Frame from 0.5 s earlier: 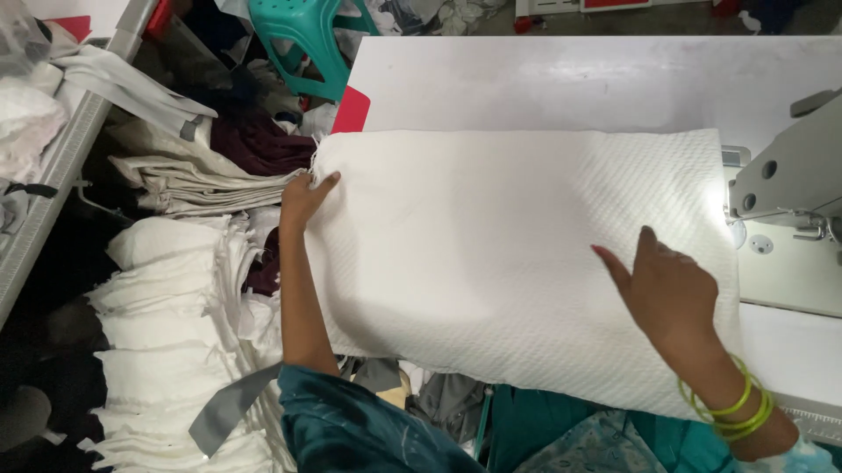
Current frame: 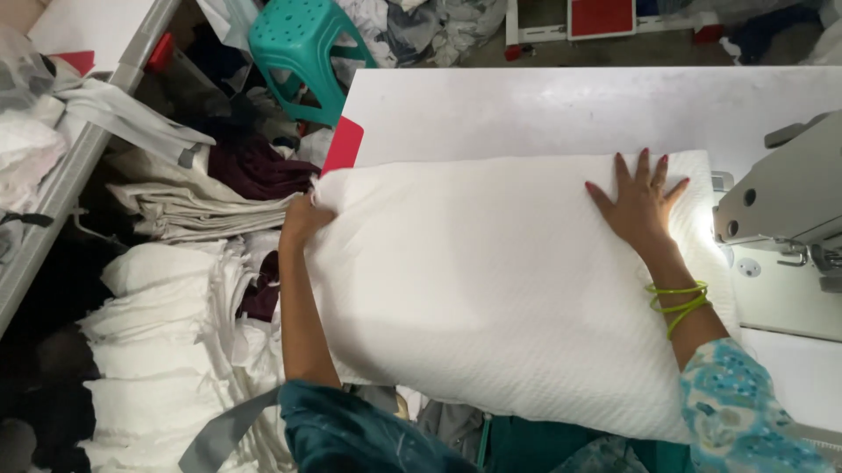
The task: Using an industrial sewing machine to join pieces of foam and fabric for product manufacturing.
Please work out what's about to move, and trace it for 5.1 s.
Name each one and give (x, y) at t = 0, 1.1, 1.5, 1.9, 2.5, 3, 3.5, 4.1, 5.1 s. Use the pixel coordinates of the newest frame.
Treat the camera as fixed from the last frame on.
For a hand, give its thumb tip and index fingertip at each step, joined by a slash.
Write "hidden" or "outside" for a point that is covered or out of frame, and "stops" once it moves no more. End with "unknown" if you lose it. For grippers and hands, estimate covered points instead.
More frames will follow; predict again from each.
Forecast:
white quilted fabric panel: (513, 286) (527, 249) (506, 247) (505, 240) (503, 302) (515, 372) (581, 413) (571, 393) (578, 405)
left hand: (336, 205)/(326, 204) (183, 259)/(166, 255) (238, 189)/(232, 192) (309, 183)/(297, 199) (297, 233)/(283, 219) (322, 321)/(318, 317) (339, 324)/(340, 320) (327, 313)/(329, 314) (320, 337)/(323, 342)

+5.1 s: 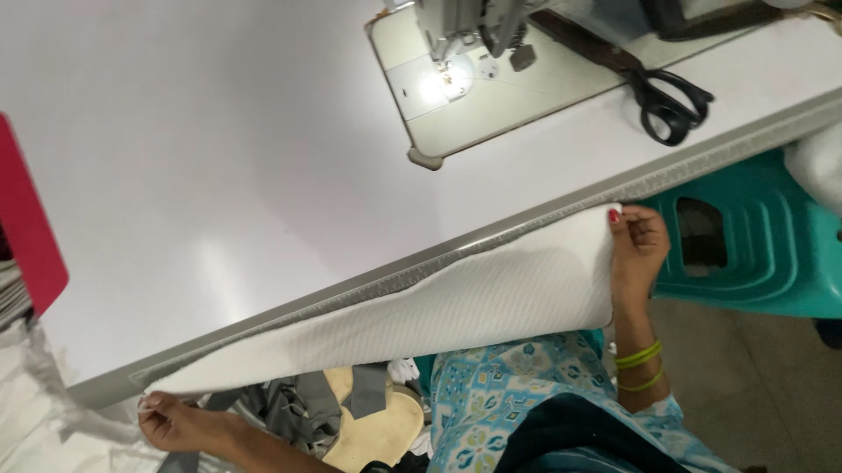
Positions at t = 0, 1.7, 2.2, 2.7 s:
white quilted fabric panel: (428, 315) (469, 244) outside (132, 198)
left hand: (148, 399)/(161, 398) (224, 365)/(197, 347) unknown
right hand: (612, 216)/(624, 212) (670, 105)/(691, 71) unknown

